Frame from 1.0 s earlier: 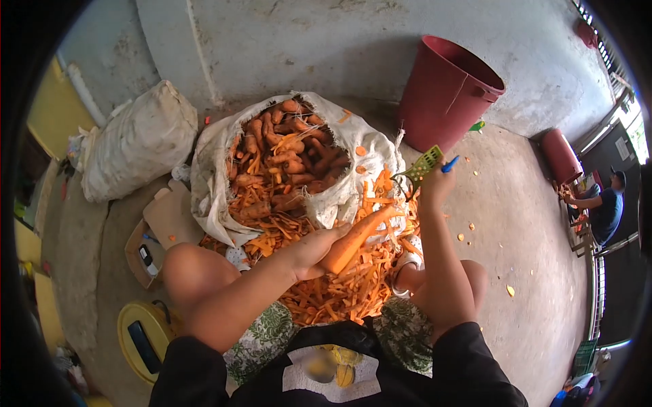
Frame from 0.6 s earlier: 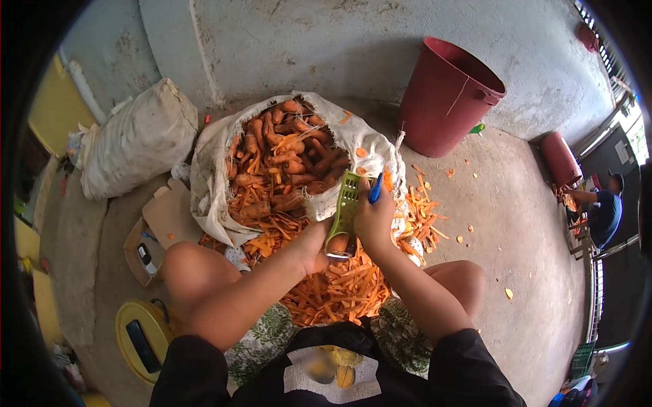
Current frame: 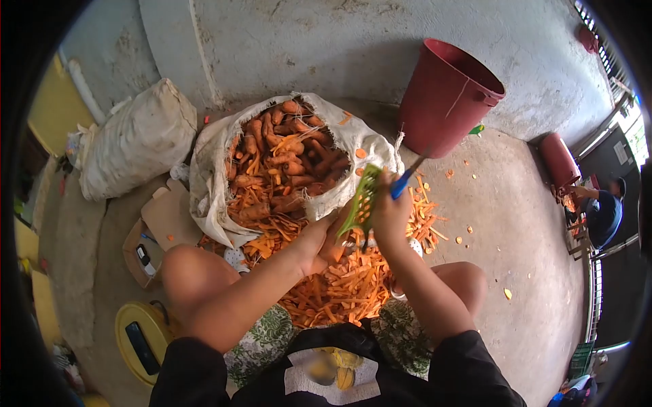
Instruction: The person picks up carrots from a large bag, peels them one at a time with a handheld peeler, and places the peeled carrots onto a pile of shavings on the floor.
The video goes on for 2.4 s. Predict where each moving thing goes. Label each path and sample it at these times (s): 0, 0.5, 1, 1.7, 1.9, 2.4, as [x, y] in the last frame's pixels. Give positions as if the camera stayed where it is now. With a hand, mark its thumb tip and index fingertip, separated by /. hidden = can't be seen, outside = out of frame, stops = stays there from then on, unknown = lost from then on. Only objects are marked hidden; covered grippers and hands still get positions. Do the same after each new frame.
large orange carrot: [337, 237] [355, 238] [358, 243] [368, 258] [349, 238] [359, 242]
green grater-style peeler: [361, 205] [417, 169] [402, 170] [413, 167] [399, 168] [407, 167]
blue-handled knife: [404, 179] [450, 164] [430, 160] stops
left hand: [341, 214]/[355, 226] [348, 221]/[361, 241] [351, 227]/[367, 241] [364, 238]/[375, 258] [346, 220]/[360, 235] [352, 222]/[370, 239]
right hand: [383, 174]/[375, 184] [435, 158]/[425, 163] [420, 155]/[412, 166] [431, 158]/[422, 163] [417, 154]/[406, 163] [426, 153]/[417, 162]

